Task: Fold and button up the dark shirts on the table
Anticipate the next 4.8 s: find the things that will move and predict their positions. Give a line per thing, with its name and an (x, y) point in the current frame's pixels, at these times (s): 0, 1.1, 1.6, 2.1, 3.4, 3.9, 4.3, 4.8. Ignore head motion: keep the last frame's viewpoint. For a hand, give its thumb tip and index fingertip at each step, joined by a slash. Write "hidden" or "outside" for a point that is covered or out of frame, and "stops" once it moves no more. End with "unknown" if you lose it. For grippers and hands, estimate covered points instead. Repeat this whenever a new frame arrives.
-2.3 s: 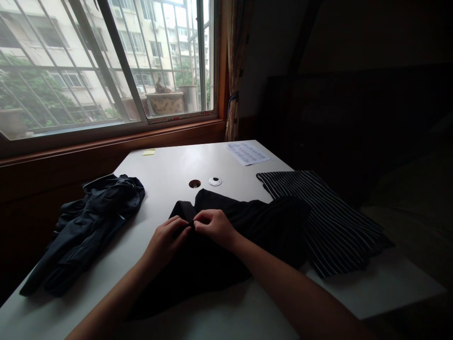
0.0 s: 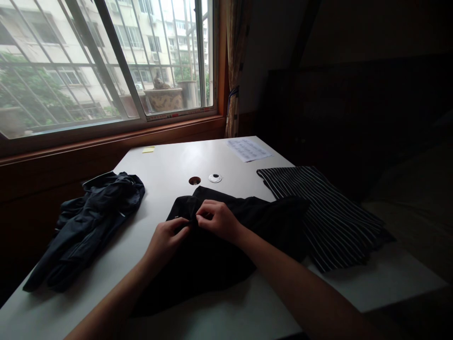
plain black shirt: (216, 248) (217, 249) (216, 246) (216, 250) (213, 249) (213, 247) (212, 246) (208, 243)
left hand: (191, 227)/(193, 228) (189, 230)/(195, 226) (184, 225)/(188, 219) (199, 234)/(193, 232) (191, 223)/(186, 222) (185, 220)/(181, 218) (185, 220)/(181, 217) (174, 225)/(181, 217)
right hand: (198, 217)/(198, 222) (199, 224)/(198, 226) (209, 196)/(210, 198) (197, 210)/(197, 211) (198, 217)/(200, 217) (203, 206)/(208, 206) (211, 198)/(214, 200) (213, 195)/(209, 197)

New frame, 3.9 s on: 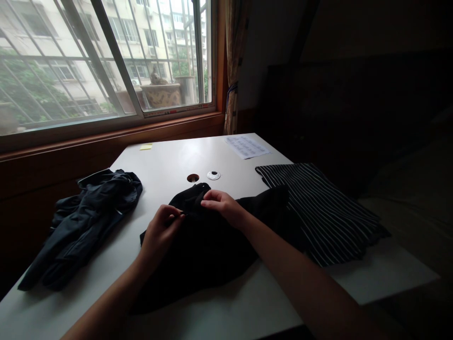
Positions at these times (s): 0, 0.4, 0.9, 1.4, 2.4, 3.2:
plain black shirt: (211, 244) (210, 243) (206, 240) (190, 223) (197, 243) (204, 236)
left hand: (183, 217)/(178, 216) (183, 218)/(179, 214) (172, 223)/(178, 215) (124, 201)/(124, 195) (145, 207)/(147, 207) (141, 206)/(151, 195)
right hand: (201, 203)/(206, 204) (209, 195)/(213, 197) (211, 192)/(207, 194) (206, 227)/(212, 220) (210, 223)/(207, 218) (220, 195)/(220, 194)

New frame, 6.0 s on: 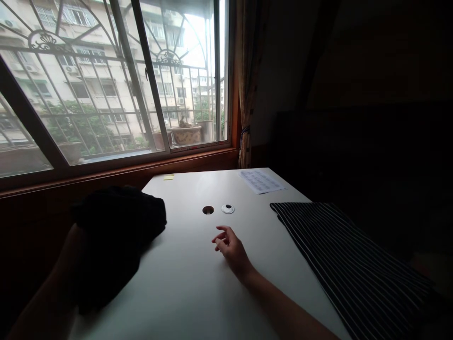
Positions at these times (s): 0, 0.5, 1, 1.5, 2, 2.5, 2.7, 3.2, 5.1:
plain black shirt: hidden (133, 231) (135, 230) (113, 244) stops
black shirt with white stripes: (343, 260) (343, 260) (343, 260) (343, 260) (343, 260) (343, 260) (343, 260) (348, 253) (229, 261)
right hand: (219, 240)/(217, 230) (214, 250)/(208, 241) (213, 252)/(206, 246) (216, 246)/(210, 247) (217, 247)/(211, 246) (251, 225)/(247, 222) (284, 236)/(286, 224) (318, 240)/(320, 248) (299, 214)/(306, 221)

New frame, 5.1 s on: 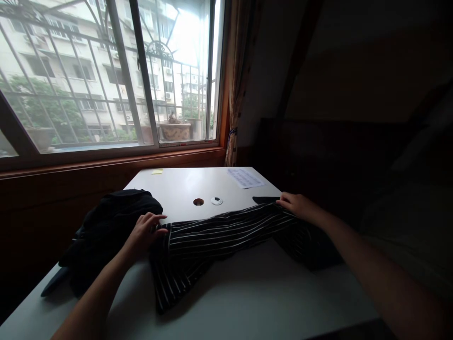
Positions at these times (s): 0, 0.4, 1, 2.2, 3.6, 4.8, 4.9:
black shirt with white stripes: (223, 236) (228, 232) (212, 245) (215, 242) (219, 232) (213, 262) (212, 261)
left hand: (166, 230)/(165, 220) (167, 230)/(167, 225) (154, 217)/(153, 209) (182, 264)/(194, 245) (161, 222)/(163, 220) (161, 221)/(161, 226) (156, 217)/(155, 222)

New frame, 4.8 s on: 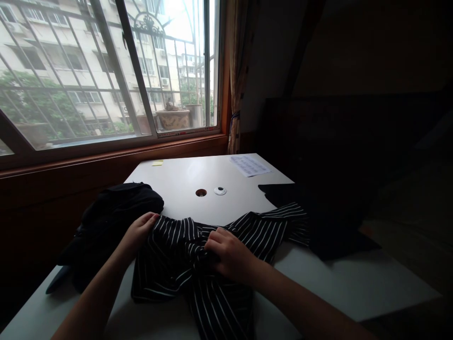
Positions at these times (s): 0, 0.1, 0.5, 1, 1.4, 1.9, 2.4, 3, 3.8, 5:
black shirt with white stripes: (216, 262) (215, 260) (218, 257) (219, 259) (221, 265) (222, 266) (219, 267) (223, 254) (224, 254) (224, 262)
left hand: (160, 216)/(161, 220) (155, 212)/(155, 216) (166, 219)/(168, 213) (197, 254)/(202, 246) (203, 251)/(204, 248) (206, 253)/(207, 252) (202, 245)/(196, 251) (175, 220)/(173, 217) (202, 250)/(213, 236) (203, 244)/(210, 242)
right hand: (211, 259)/(209, 254) (222, 249)/(214, 251) (232, 241)/(222, 250) (234, 251)/(223, 254) (218, 258)/(213, 250) (217, 255)/(214, 253) (222, 264)/(220, 263) (246, 220)/(246, 219) (245, 226)/(239, 217) (228, 245)/(227, 247)

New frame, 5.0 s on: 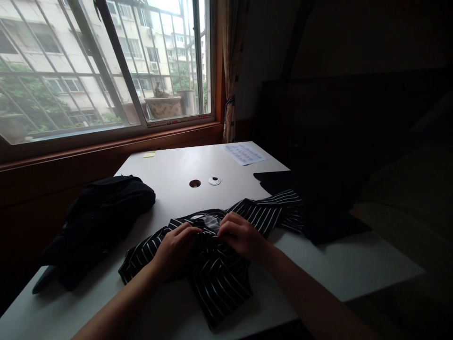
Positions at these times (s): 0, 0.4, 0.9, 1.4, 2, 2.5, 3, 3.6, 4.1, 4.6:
black shirt with white stripes: (216, 253) (216, 256) (215, 258) (215, 259) (215, 260) (215, 261) (215, 262) (216, 256) (215, 248) (207, 247)
left hand: (195, 236)/(202, 233) (196, 238)/(202, 235) (201, 252)/(208, 237) (204, 252)/(211, 246) (206, 256)/(211, 249) (208, 252)/(206, 255) (207, 246)/(206, 254) (182, 223)/(184, 225) (170, 213)/(171, 216) (166, 211)/(167, 211)
right hand: (220, 236)/(220, 238) (224, 244)/(215, 249) (224, 250)/(217, 258) (219, 251)/(213, 246) (222, 247)/(217, 248) (219, 248)/(213, 248) (218, 251)/(211, 252) (229, 234)/(222, 233) (239, 211)/(235, 206) (215, 246)/(202, 239)

